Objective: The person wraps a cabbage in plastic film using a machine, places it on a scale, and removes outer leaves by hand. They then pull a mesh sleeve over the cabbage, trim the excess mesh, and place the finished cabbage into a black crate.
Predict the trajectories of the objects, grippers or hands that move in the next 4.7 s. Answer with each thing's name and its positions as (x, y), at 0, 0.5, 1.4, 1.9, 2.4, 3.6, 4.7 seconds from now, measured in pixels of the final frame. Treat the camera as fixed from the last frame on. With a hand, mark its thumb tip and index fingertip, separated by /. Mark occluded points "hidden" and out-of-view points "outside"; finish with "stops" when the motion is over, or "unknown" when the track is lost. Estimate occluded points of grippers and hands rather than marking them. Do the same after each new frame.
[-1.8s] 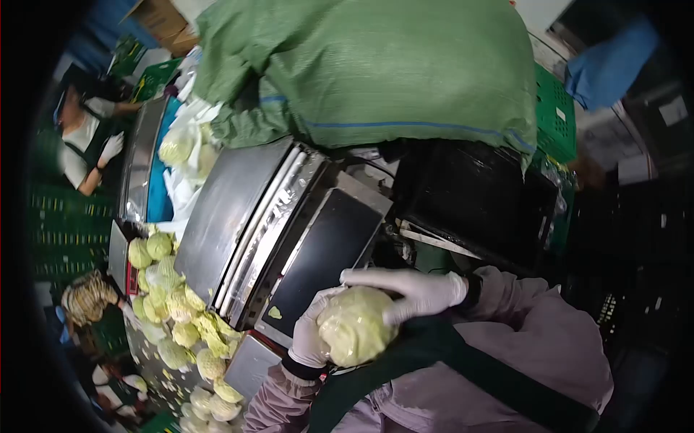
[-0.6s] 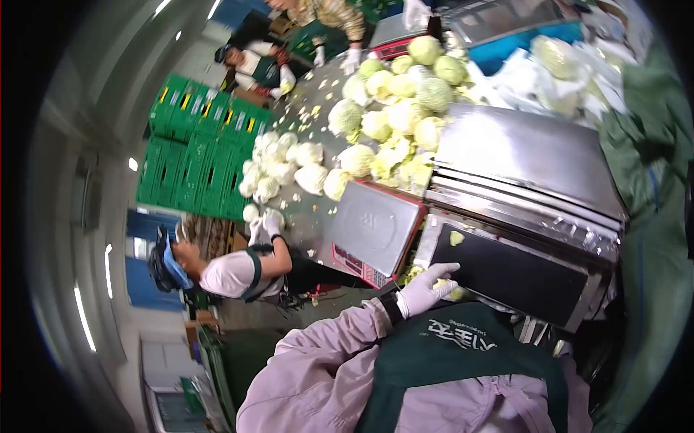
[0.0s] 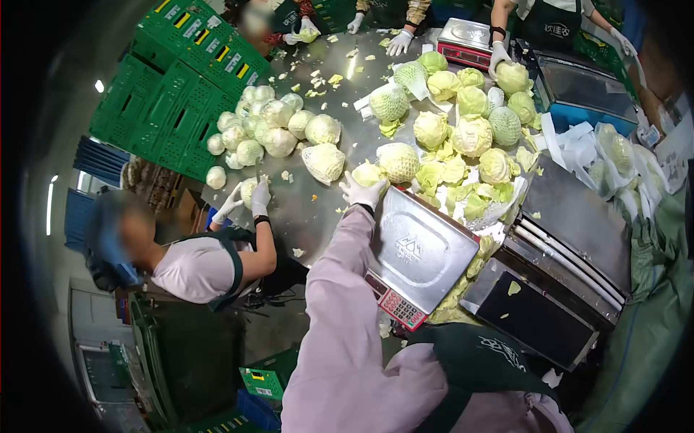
pale yellow cabbage: (367, 175) (342, 192) (413, 261) (410, 261) (413, 257) (471, 337) (502, 372)
left hand: (384, 184)/(345, 175) (338, 196)/(334, 185) (411, 275)/(381, 236) (337, 262)/(319, 246) (422, 281)/(393, 239) (461, 309)/(486, 309) (512, 362)/(525, 348)
right hand: (545, 358)/(545, 356) (539, 349)/(538, 347) (535, 352)/(532, 351) (531, 349)/(528, 348) (525, 354)/(522, 353) (510, 374)/(525, 336) (535, 370)/(535, 364)

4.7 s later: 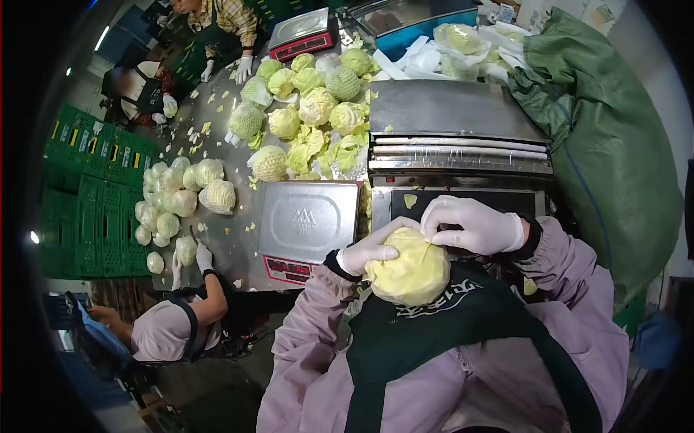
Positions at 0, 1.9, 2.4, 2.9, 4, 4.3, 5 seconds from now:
pale yellow cabbage: (409, 267) (360, 257) (362, 259) (371, 269) (349, 269) stops
small torn cabbage leaf: hidden (447, 251) (348, 204) stops
large pale cabbage leaf: hidden hidden hidden hidden (373, 213) (292, 137) (292, 137)
left hand: (395, 247)/(423, 234) (357, 253)/(365, 232) (320, 256)/(354, 230) (371, 268)/(356, 236) (290, 268)/(336, 240) (303, 274)/(344, 232) (292, 265)/(352, 230)
right hand: (438, 244)/(433, 238) (440, 242)/(439, 242) (384, 249)/(377, 235) (399, 254)/(375, 235) (383, 199)/(374, 185) (355, 236)/(343, 216) (347, 210)/(329, 187)

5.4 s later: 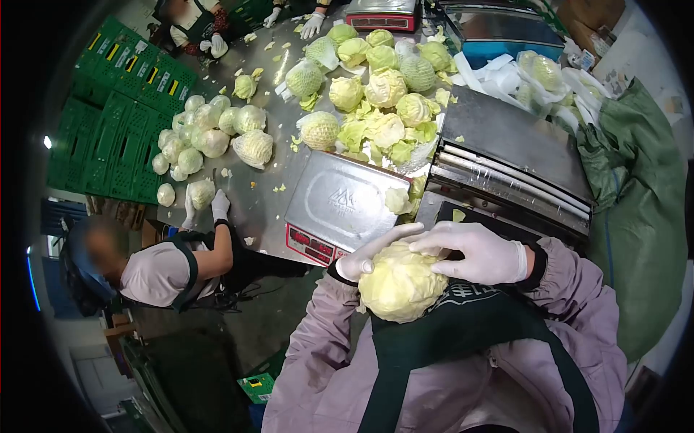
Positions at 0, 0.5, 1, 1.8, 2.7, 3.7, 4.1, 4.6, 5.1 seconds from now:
pale yellow cabbage: (402, 281) (413, 280) (415, 281) (418, 280) (412, 279) (411, 276) (416, 283) (422, 286) (426, 281)
left hand: (368, 266)/(423, 229) (387, 259)/(436, 239) (395, 253)/(433, 248) unknown
right hand: (439, 271)/(416, 248) (445, 267)/(444, 261) (451, 262)/(440, 254) (460, 258)/(451, 257) (468, 255)/(458, 247) (456, 260)/(456, 256) (460, 268)/(438, 254) (454, 278)/(449, 275) (462, 271)/(456, 267)

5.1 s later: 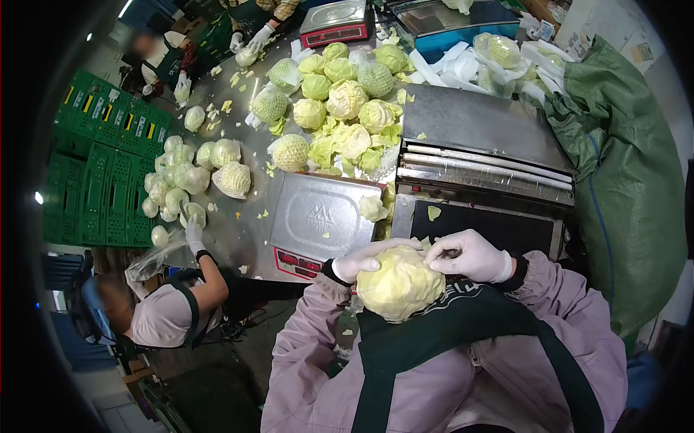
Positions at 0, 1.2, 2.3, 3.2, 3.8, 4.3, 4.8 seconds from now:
pale yellow cabbage: (400, 283) (397, 278) (401, 282) (382, 273) (383, 275) (375, 272) (383, 277)
right hand: (434, 267)/(428, 265) (426, 263)/(426, 269) (429, 279)/(430, 286) (442, 278)/(437, 277) (416, 264)/(413, 261) (442, 262)/(439, 262) (412, 258)/(412, 259)

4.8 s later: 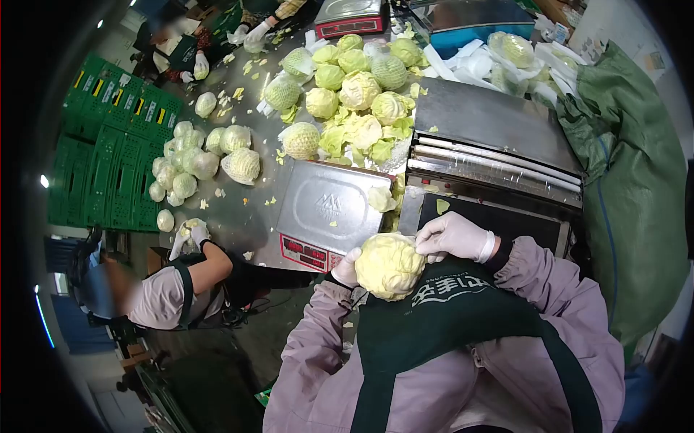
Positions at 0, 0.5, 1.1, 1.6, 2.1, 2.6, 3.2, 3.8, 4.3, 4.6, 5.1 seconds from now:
pale yellow cabbage: (389, 266) (391, 266) (390, 268) (380, 262) (319, 210) (319, 212) (306, 220) (313, 206) (508, 111) (522, 116) (522, 116)
left hand: (357, 249)/(399, 239) (357, 250)/(399, 238) (357, 255)/(397, 238) (342, 247)/(380, 236) (301, 197)/(303, 198) (280, 220)/(297, 215) (240, 259)/(257, 244) (315, 211)/(291, 198) (519, 125)/(491, 75) (502, 131)/(494, 92) (456, 92)/(447, 81)
right hand: (419, 248)/(419, 250) (429, 248)/(428, 249) (421, 255)/(426, 261) (423, 262)/(424, 258) (418, 256)/(415, 252) (384, 283)/(380, 279) (401, 257)/(392, 246) (433, 246)/(425, 235) (524, 111)/(518, 111) (536, 120)/(530, 121) (535, 121)/(529, 121)

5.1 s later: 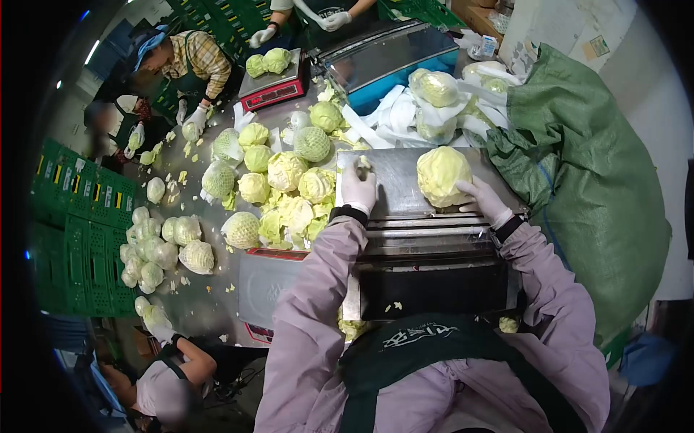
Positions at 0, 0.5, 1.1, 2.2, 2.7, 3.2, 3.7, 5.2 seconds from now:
pale yellow cabbage: (444, 176) (438, 187) (432, 187) (432, 187) (432, 187) (432, 187) (435, 184) (442, 311)
clear plastic film sheet: hidden hidden (437, 229) (432, 237) (439, 254) (442, 142) (432, 188) (445, 314)
left hand: (371, 168)/(360, 156) (389, 180)/(389, 175) (382, 242)/(395, 238) (387, 237)/(389, 235) (363, 263)/(366, 252) (369, 133)/(380, 115) (422, 205)/(419, 160) (395, 336)/(396, 333)
right hand: (457, 182)/(453, 177) (450, 194)/(448, 188) (493, 229)/(481, 216) (500, 233)/(483, 230) (509, 257)/(506, 261) (512, 147)/(492, 122) (454, 198)/(444, 156) (489, 326)/(483, 323)

